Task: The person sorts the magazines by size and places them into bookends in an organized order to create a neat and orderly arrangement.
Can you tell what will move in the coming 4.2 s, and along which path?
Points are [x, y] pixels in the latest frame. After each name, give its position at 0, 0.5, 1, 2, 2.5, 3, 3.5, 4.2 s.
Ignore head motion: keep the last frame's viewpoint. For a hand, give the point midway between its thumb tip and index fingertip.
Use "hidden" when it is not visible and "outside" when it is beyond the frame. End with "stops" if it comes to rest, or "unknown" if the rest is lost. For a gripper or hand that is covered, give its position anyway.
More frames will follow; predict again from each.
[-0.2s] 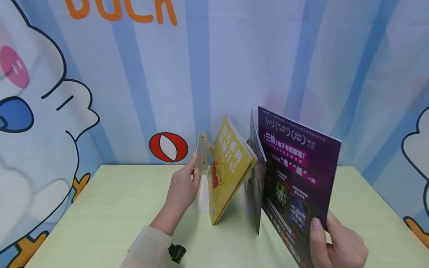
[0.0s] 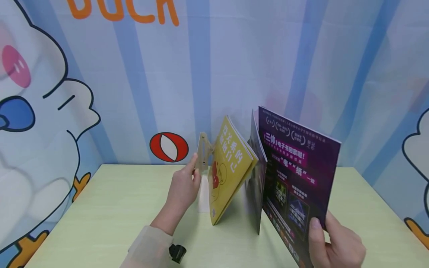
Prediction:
dark purple magazine: [295, 186] [294, 186] [291, 186] [290, 185] [289, 185] [288, 184] [286, 183] [281, 183]
right hand: [306, 201] [304, 202] [302, 202] [297, 202] [298, 201] [296, 199] [293, 199] [286, 196]

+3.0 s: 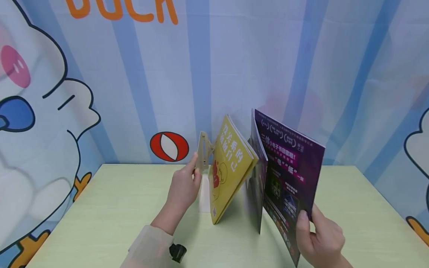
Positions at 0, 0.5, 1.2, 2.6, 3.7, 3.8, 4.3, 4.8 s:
dark purple magazine: [288, 184] [286, 183] [282, 183] [277, 184] [276, 185] [275, 185] [275, 183] [273, 181]
right hand: [297, 199] [294, 198] [287, 196] [278, 203] [272, 203] [272, 204] [270, 201] [269, 198]

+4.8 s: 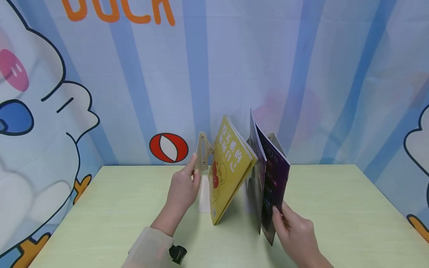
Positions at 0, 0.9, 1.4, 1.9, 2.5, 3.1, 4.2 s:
dark purple magazine: [273, 181] [270, 177] [269, 175] [268, 174] [269, 174] [262, 173] [260, 173]
left hand: [199, 159] [199, 159] [199, 159] [200, 159] [199, 160] [199, 159] [209, 164]
right hand: [269, 198] [265, 193] [265, 189] [263, 189] [260, 192] [261, 190] [277, 177]

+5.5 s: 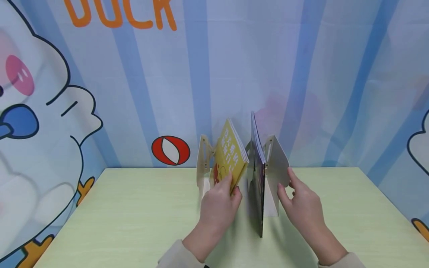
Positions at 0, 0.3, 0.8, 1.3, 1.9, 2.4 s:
bunch of thin books with yellow cover: [229, 167] [224, 168] [219, 169] [212, 170] [205, 171] [206, 172]
left hand: [233, 178] [227, 177] [217, 177] [208, 176] [202, 177] [207, 175]

